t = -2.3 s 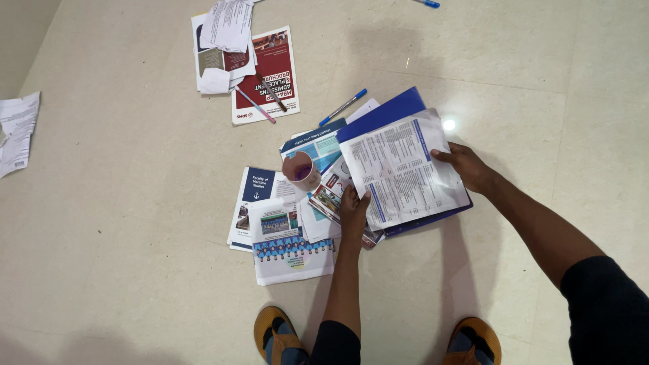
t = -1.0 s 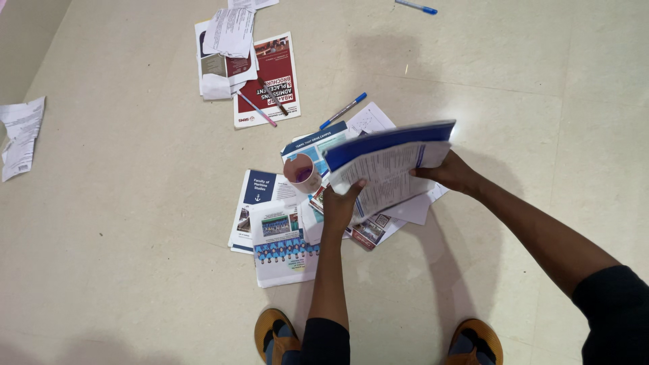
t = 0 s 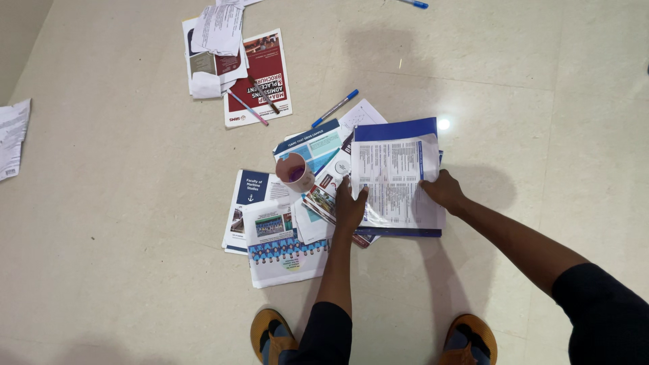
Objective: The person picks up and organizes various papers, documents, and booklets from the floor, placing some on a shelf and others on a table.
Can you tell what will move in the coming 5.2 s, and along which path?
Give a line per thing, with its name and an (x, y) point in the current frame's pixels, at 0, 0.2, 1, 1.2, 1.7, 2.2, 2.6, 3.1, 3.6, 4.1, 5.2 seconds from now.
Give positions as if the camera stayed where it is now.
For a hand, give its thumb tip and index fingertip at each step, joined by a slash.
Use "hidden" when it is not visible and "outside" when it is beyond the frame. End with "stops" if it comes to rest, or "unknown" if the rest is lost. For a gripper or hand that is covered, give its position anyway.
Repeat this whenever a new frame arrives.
stack of papers with blue folder: (396, 178) (398, 181) (382, 184) (376, 188) (372, 189) (385, 181) (397, 180) (397, 185) (397, 187) (417, 177) (410, 194)
left hand: (367, 189)/(346, 177) (361, 186)/(345, 177) (351, 197)/(341, 192) (345, 196)/(330, 181) (340, 197)/(311, 181) (343, 199)/(335, 204) (355, 203)/(349, 208) (357, 204)/(349, 206) (361, 202)/(354, 206) (376, 197)/(369, 189) (383, 210)/(370, 204)
right hand: (421, 184)/(436, 181) (424, 184)/(445, 180) (407, 182)/(412, 181) (401, 195)/(402, 193) (399, 196)/(402, 193) (416, 183)/(417, 179) (428, 187)/(443, 182) (426, 191)/(444, 183) (422, 188)/(423, 185) (438, 197)/(439, 189) (439, 204)/(438, 191)

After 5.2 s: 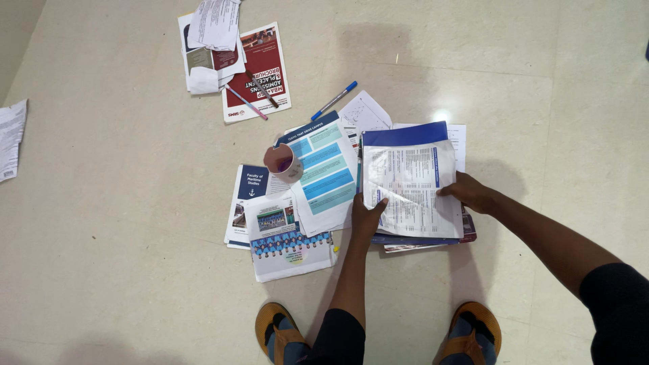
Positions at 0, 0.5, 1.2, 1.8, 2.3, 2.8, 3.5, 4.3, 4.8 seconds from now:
stack of papers with blue folder: (411, 184) (429, 170) (418, 180) (407, 144) (406, 155) (425, 203) (401, 195) (405, 194) (383, 178)
white printed booklet: (355, 147) (355, 147) (355, 147) (355, 147) (355, 147) (355, 147) (382, 156) hidden hidden
left hand: (384, 201)/(370, 195) (396, 191)/(379, 178) (387, 195)/(383, 190) (374, 176)/(367, 164) (374, 176)/(368, 168) (410, 225)/(403, 218) (400, 221)/(388, 220) (385, 210)/(380, 205) (362, 192)/(356, 183)
right hand: (440, 193)/(438, 180) (459, 181)/(472, 174) (447, 178)/(448, 177) (435, 154)/(430, 144) (429, 165)/(426, 157) (447, 185)/(442, 171) (417, 172)/(410, 154) (427, 174)/(424, 155) (414, 170)/(419, 147)

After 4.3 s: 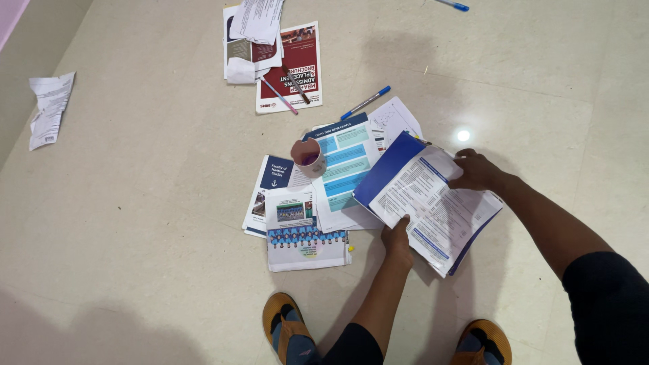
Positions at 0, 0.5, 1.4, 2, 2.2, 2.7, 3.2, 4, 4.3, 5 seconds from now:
stack of papers with blue folder: (428, 203) (409, 184) (401, 179) (408, 162) (407, 167) (403, 160) (378, 184) (350, 175) (354, 177) (367, 185)
teal and white striped brochure: (344, 171) (344, 171) (344, 171) (344, 171) (344, 171) (344, 171) (344, 171) (344, 171) (344, 171) (318, 136)
left hand: (407, 217)/(402, 211) (387, 195)/(380, 186) (377, 191)/(363, 182) (377, 183)/(371, 178) (376, 186)/(373, 182) (377, 190)/(371, 187) (353, 199)/(345, 198) (328, 190)/(317, 185) (326, 195)/(308, 191) (339, 196)/(335, 194)
right hand: (452, 186)/(451, 167) (442, 180)/(448, 158) (436, 179)/(430, 171) (431, 171)/(431, 163) (429, 177)/(428, 167) (428, 181)/(432, 176) (400, 192)/(402, 181) (377, 197)/(383, 185) (386, 192)/(404, 182) (390, 183)/(404, 185)

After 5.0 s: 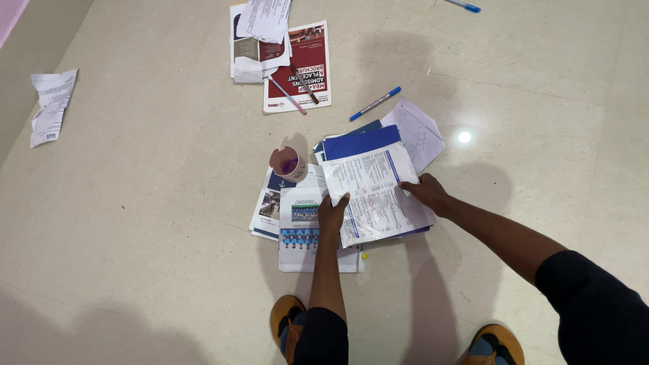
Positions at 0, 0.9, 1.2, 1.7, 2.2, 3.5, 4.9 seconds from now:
stack of papers with blue folder: (376, 186) (380, 175) (392, 168) (393, 165) (394, 167) (407, 84) (451, 156)
teal and white striped brochure: (340, 137) (353, 131) (378, 140) (392, 147) (394, 154) hidden hidden
white sheet with pencil diagram: (416, 132) (365, 107) (363, 115) stops
left hand: (348, 196)/(344, 194) (357, 198)/(347, 183) (359, 191)/(353, 183) (367, 185)/(358, 178) (367, 187)/(360, 184) (364, 124)/(349, 123) (381, 215)/(360, 170)
right hand: (400, 184)/(414, 186) (409, 181)/(410, 172) (419, 176)/(418, 164) (419, 174)/(419, 161) (418, 180)/(418, 167) (475, 126)/(470, 112) (517, 191)/(507, 149)

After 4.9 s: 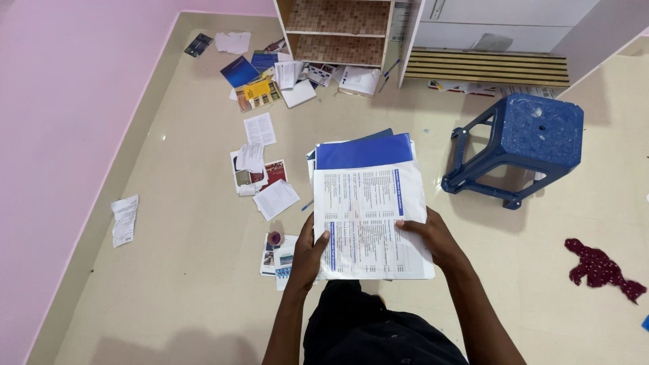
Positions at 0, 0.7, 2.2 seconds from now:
stack of papers with blue folder: (369, 207) (371, 191) (401, 154)
teal and white striped brochure: (365, 137) (384, 114) (432, 67)
left hand: (329, 234)/(322, 211) (326, 211)/(320, 188) (349, 177)/(344, 143)
right hand: (400, 226)/(403, 210) (398, 216)/(405, 201) (431, 181)/(438, 166)

